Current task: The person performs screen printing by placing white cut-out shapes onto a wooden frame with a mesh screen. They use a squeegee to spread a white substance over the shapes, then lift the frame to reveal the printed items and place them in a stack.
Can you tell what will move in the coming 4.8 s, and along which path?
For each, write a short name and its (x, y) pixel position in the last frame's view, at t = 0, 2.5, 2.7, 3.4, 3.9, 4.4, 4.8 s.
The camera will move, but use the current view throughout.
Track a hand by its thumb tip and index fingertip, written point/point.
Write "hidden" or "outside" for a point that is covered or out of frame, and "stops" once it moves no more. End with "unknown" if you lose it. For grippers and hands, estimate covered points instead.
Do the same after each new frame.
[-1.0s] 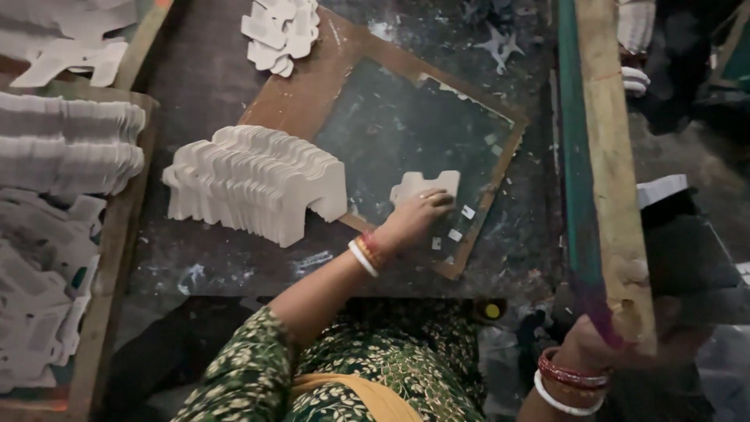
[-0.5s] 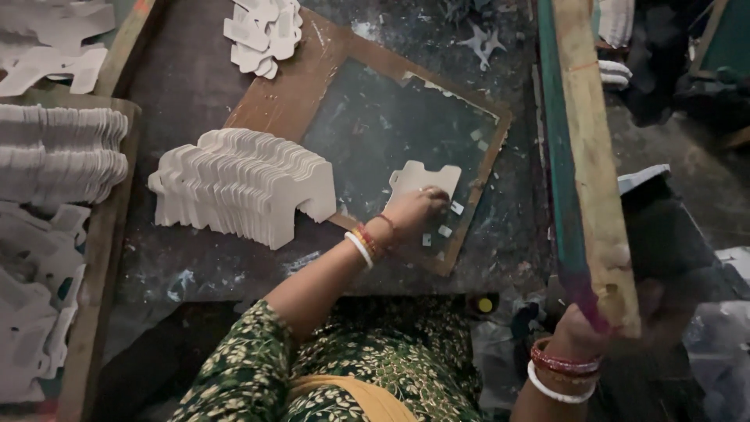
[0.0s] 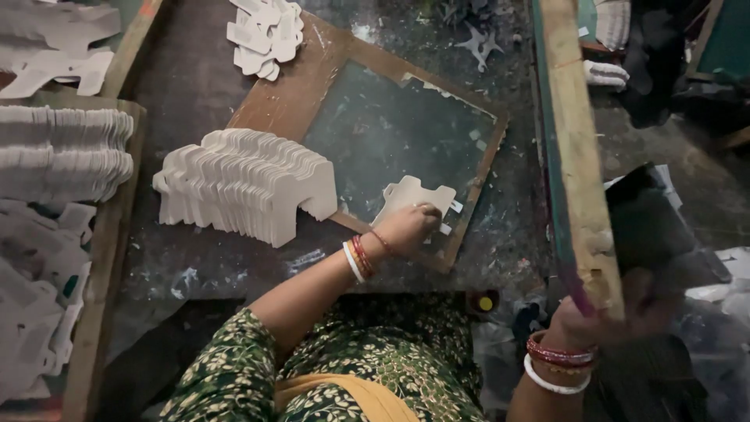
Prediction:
wooden screen printing frame with green mesh: (565, 147) (583, 119) (582, 118) (589, 142) (464, 137) (463, 143) (454, 135)
flat rectangular squeegee: (659, 229) hidden (673, 236) (683, 253) (444, 199) (409, 232) (494, 218)
white cut-out shape: hidden (320, 172) (372, 192) (423, 191) hidden hidden hidden
left hand: (432, 252)/(436, 235) (347, 207)/(350, 195) (389, 221)/(394, 213) (439, 239)/(449, 225) (372, 280)/(363, 261) (372, 292)/(352, 268) (370, 288)/(348, 266)
right hand: (633, 285)/(669, 267) (608, 282)/(624, 287) (615, 264)/(629, 268) (619, 268)/(656, 283) (458, 207)/(448, 198) (434, 218)/(420, 214) (508, 238)/(486, 236)

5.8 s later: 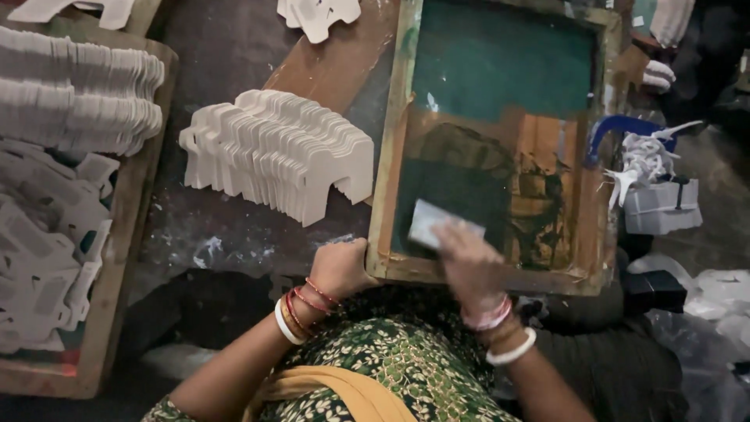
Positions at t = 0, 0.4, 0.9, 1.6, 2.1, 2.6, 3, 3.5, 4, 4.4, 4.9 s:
wooden screen printing frame with green mesh: (498, 141) (526, 132) (612, 143) (627, 164) (626, 170) (633, 162) (645, 158) (564, 140) (503, 150) (503, 144) (612, 146)
flat rectangular squeegee: (443, 229) (506, 244) (670, 265) (692, 289) (696, 296) (700, 275) (713, 272) (562, 250) (468, 156) (449, 258) (678, 273)
white cut-out shape: hidden (424, 196) (462, 165) outside stops
white cut-out shape: hidden hidden hidden (347, 167) (435, 195) (464, 185) (462, 189) (453, 184) (456, 186) (457, 189) (460, 191)
left hand: (380, 280)/(362, 258) (419, 293)/(412, 257) (422, 152)/(415, 149) (376, 213)/(381, 184) (433, 229)/(452, 218) (465, 236)/(474, 220) (468, 236)/(477, 217) (441, 275)/(449, 266) (379, 283)/(364, 261) (384, 296)/(367, 269) (429, 171)/(425, 163)
right hand: (447, 232)/(438, 223) (506, 267)/(502, 251) (635, 307)/(667, 314) (624, 320)/(684, 340) (637, 304)/(688, 319) (638, 305)/(696, 316) (646, 300)/(697, 305) (571, 268)/(580, 256) (467, 180)/(464, 167) (452, 280)/(443, 260) (608, 292)/(658, 305)

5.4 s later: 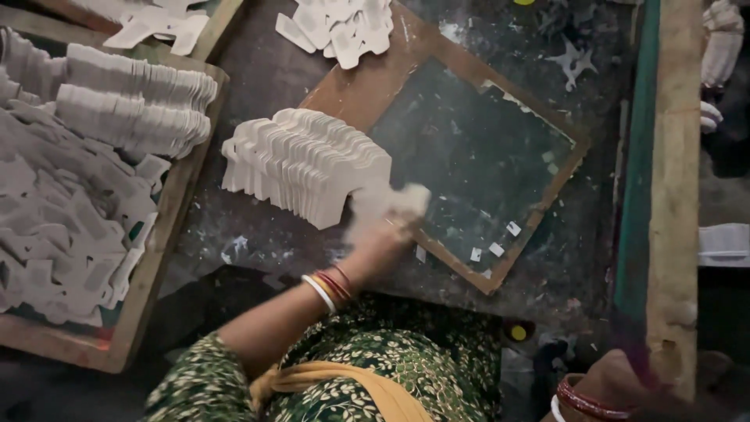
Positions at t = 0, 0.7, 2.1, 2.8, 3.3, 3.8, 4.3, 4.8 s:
wooden screen printing frame with green mesh: (659, 182) (625, 185) (515, 153) (645, 169) (630, 182) (637, 192) (643, 190) (628, 172)
flat rectangular squeegee: (724, 316) (708, 305) (505, 259) (720, 299) (717, 297) (724, 311) (738, 308) (702, 282)
white cut-out shape: (390, 204) (460, 202) (415, 224) hidden hidden hidden hidden hidden
white cut-out shape: hidden hidden hidden (362, 169) (361, 197) (458, 193) (467, 196) (461, 203)
left hand: (399, 226)/(406, 216) (464, 254)/(480, 237) (406, 304)/(405, 271) (372, 173)/(363, 157) (426, 221)/(442, 208) (459, 225)/(476, 219) (473, 252)/(484, 232) (462, 269)/(472, 252)
right hand: (645, 332)/(683, 349) (664, 332)/(714, 347) (504, 285)/(503, 266) (678, 328)/(734, 352) (662, 332)/(705, 346) (676, 347)/(734, 362) (662, 318)/(707, 329) (672, 315)/(699, 305)

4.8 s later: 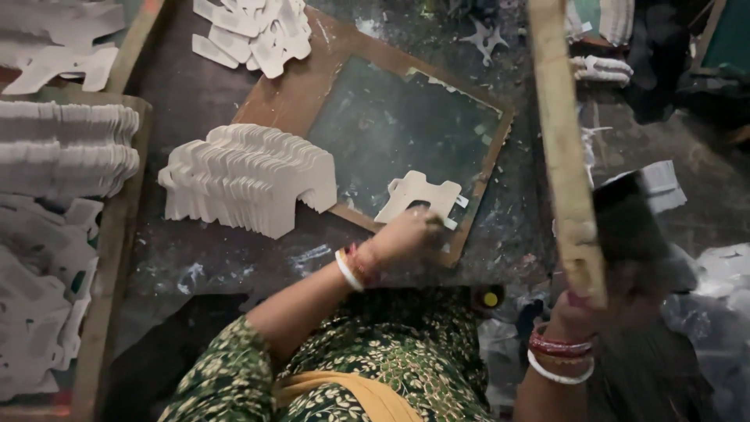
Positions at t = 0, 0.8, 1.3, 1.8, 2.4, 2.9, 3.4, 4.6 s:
wooden screen printing frame with green mesh: (562, 141) (451, 141) (490, 132) (569, 120) (569, 147) (560, 143) (450, 140) (532, 130)
flat rectangular squeegee: (639, 232) (418, 198) (538, 252) (649, 225) (655, 240) (639, 233) (416, 184) (606, 234)
white cut-out shape: hidden hidden hidden hidden (413, 171) (416, 190) hidden (418, 186)
left hand: (431, 255)/(438, 237) (357, 288)/(340, 270) (392, 273)/(401, 248) (331, 145)/(325, 137) (426, 215)/(442, 200) (431, 248)/(437, 231) (362, 280)/(344, 265) (386, 172)/(378, 163)
right hand: (618, 266)/(640, 253) (424, 215)/(412, 202) (506, 261)/(512, 247) (600, 283)/(639, 290) (601, 277)/(641, 287) (584, 270)/(635, 281) (427, 191)/(427, 184) (601, 275)/(618, 263)

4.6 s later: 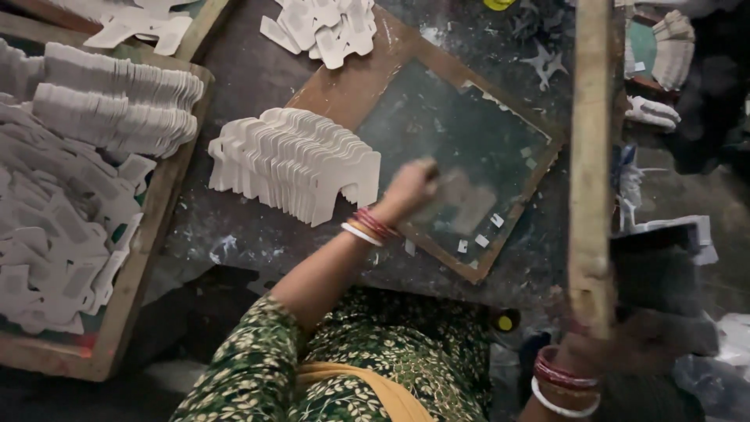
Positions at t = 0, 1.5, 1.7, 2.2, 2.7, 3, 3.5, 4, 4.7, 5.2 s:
wooden screen printing frame with green mesh: (594, 158) (616, 177) (612, 178) (532, 152) (506, 155) (515, 160) (620, 152) (657, 162) (628, 172) (523, 151)
flat rectangular squeegee: (659, 275) (690, 276) (684, 273) (493, 245) (464, 195) (459, 260) (695, 255) (718, 291) (704, 272) (498, 242)
white cut-out shape: hidden hidden hidden hidden hidden hidden hidden (406, 199) (464, 196) hidden
left hand: (433, 178)/(427, 168) (481, 228)/(485, 225) (472, 246)/(474, 241) (428, 272)/(436, 267) (385, 284)/(371, 263) (395, 294)/(379, 267) (428, 174)/(425, 170) (410, 227)/(421, 211) (470, 256)/(481, 233) (412, 252)/(414, 253)
right hand: (649, 316)/(666, 307) (671, 319)/(697, 310) (676, 320)/(686, 307) (525, 256)/(526, 242) (463, 212)/(458, 199) (464, 284)/(456, 264) (623, 306)/(676, 315) (633, 340)/(675, 353) (677, 329)/(717, 330) (527, 261)/(527, 244)

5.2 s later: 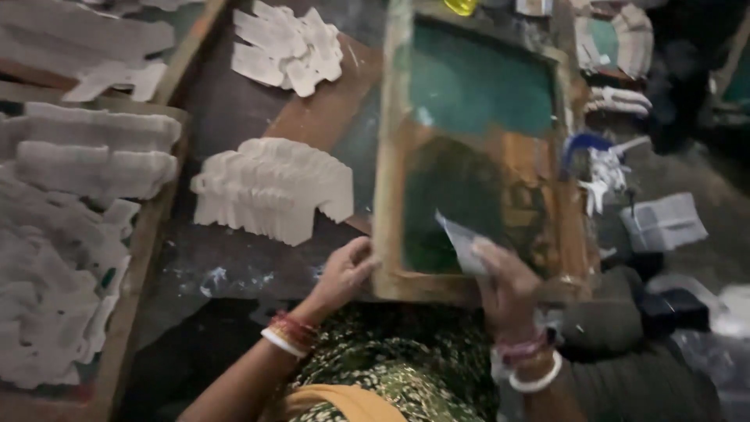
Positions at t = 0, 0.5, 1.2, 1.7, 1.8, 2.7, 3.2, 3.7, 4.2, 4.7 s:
wooden screen printing frame with green mesh: (480, 152) (466, 159) (463, 159) (532, 146) (552, 148) (587, 164) (581, 157) (533, 148) (465, 156) (460, 149)
flat rectangular squeegee: (465, 244) (409, 244) (424, 264) (596, 246) (620, 253) (671, 265) (660, 250) (581, 247) (438, 172) (428, 254)
left hand: (386, 261)/(388, 261) (371, 292)/(348, 270) (375, 301)/(353, 269) (408, 192)/(401, 186) (397, 180)/(393, 172) (444, 240)/(457, 225) (452, 225)/(462, 218) (428, 281)/(435, 271) (371, 292)/(351, 270) (373, 293)/(357, 271)
right hand: (494, 259)/(493, 243) (424, 241)/(424, 237) (427, 280)/(421, 265) (594, 286)/(608, 259) (600, 300)/(633, 277) (615, 300)/(660, 305) (610, 302)/(660, 301) (557, 268)/(598, 264) (443, 192)/(437, 181) (435, 278)/(428, 258)

